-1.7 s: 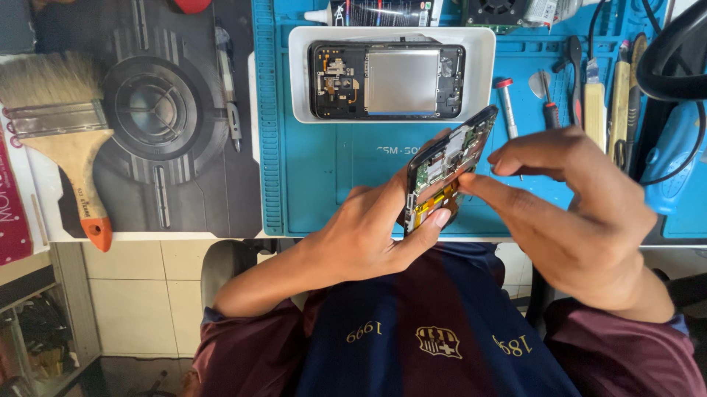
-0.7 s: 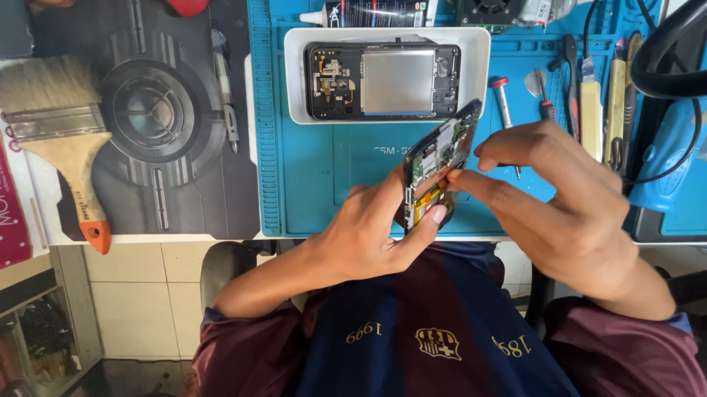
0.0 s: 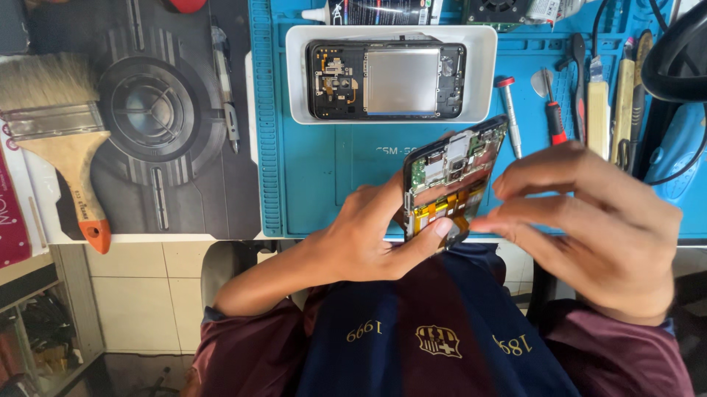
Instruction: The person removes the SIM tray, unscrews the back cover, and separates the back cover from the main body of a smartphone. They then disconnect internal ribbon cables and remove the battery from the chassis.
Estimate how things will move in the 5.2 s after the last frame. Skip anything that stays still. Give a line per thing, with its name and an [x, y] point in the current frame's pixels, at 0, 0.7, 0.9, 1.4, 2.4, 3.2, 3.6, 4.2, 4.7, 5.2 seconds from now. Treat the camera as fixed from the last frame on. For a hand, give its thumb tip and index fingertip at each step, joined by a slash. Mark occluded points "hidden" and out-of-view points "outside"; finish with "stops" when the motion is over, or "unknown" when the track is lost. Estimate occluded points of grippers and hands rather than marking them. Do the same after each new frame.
opened smartphone body with exposed circuit board: [451, 182] [449, 184] [448, 183] [448, 184] [449, 184] [447, 182] [443, 182] [446, 189] [444, 190] [452, 200]
left hand: [447, 226]/[441, 163] [445, 223]/[448, 168] [444, 222]/[448, 162] [443, 222]/[446, 165] [442, 221]/[444, 169] [441, 219]/[443, 165] [440, 223]/[435, 170] [442, 226]/[434, 167] [439, 225]/[437, 170] [445, 248]/[445, 191]
right hand: [480, 228]/[493, 205] [458, 222]/[474, 184] [461, 225]/[472, 178] [458, 235]/[469, 179] [466, 236]/[478, 214] [459, 251]/[469, 252] [461, 261]/[473, 268] [462, 258]/[472, 262] [465, 257]/[478, 253] [457, 263]/[485, 247]

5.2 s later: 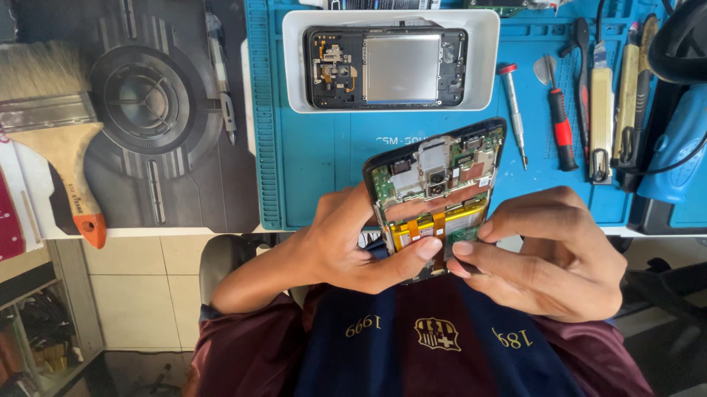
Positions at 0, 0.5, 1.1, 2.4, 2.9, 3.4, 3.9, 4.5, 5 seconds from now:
opened smartphone body with exposed circuit board: [435, 195] [433, 195] [440, 185] [434, 176] [442, 180] [444, 193] stops
left hand: [430, 245]/[427, 186] [428, 241]/[425, 171] [435, 230]/[424, 168] [434, 221]/[424, 137] [436, 228]/[429, 137] [432, 241]/[430, 150] [430, 243]/[428, 168] [432, 250]/[429, 169] [436, 248]/[438, 167]
right hand: [443, 259]/[470, 242] [443, 239]/[483, 203] [455, 220]/[451, 210] [461, 196]/[432, 182] [485, 214]/[457, 195] [450, 245]/[498, 236] [454, 252]/[488, 247] [454, 270]/[549, 257] [457, 269]/[585, 259]

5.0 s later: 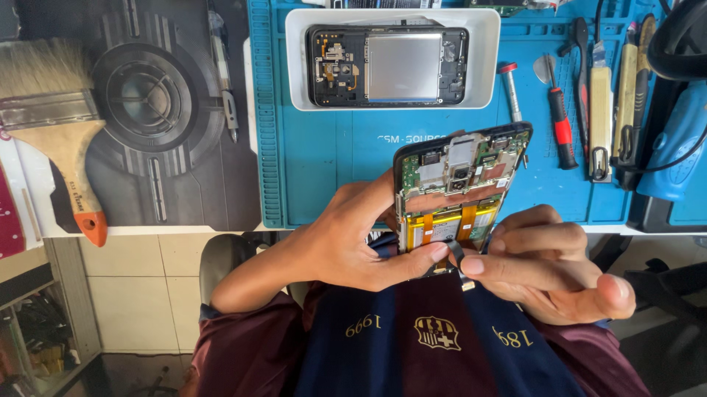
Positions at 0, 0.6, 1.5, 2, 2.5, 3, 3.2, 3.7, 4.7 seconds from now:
opened smartphone body with exposed circuit board: [455, 195] [456, 197] [449, 192] [428, 159] [434, 166] [433, 166] [429, 165] [424, 174] [416, 196]
left hand: [442, 250]/[446, 168] [439, 250]/[443, 161] [439, 244]/[443, 165] [439, 213]/[418, 148] [443, 216]/[421, 139] [442, 209]/[416, 137] [437, 206]/[413, 138] [428, 202]/[404, 140] [424, 215]/[410, 181]
right hand: [463, 272]/[597, 266] [467, 281]/[556, 256] [453, 233]/[493, 218] [456, 205]/[478, 195] [438, 205]/[465, 180] [451, 207]/[479, 193] [449, 210]/[478, 196] [426, 210]/[462, 200] [438, 210]/[472, 171]

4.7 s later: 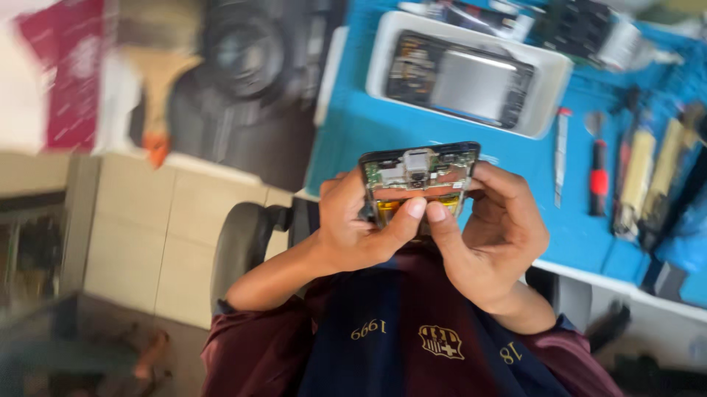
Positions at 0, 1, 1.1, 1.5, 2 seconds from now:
opened smartphone body with exposed circuit board: [418, 185] [295, 288] [295, 289] [306, 281] [324, 273]
left hand: [420, 202]/[414, 170] [313, 314]/[278, 277] [312, 320]/[263, 277] [321, 310]/[273, 263] [343, 301]/[298, 247]
right hand: [436, 202]/[472, 171] [319, 280]/[319, 251] [318, 280]/[318, 253] [323, 275]/[326, 246] [344, 286]/[350, 245]

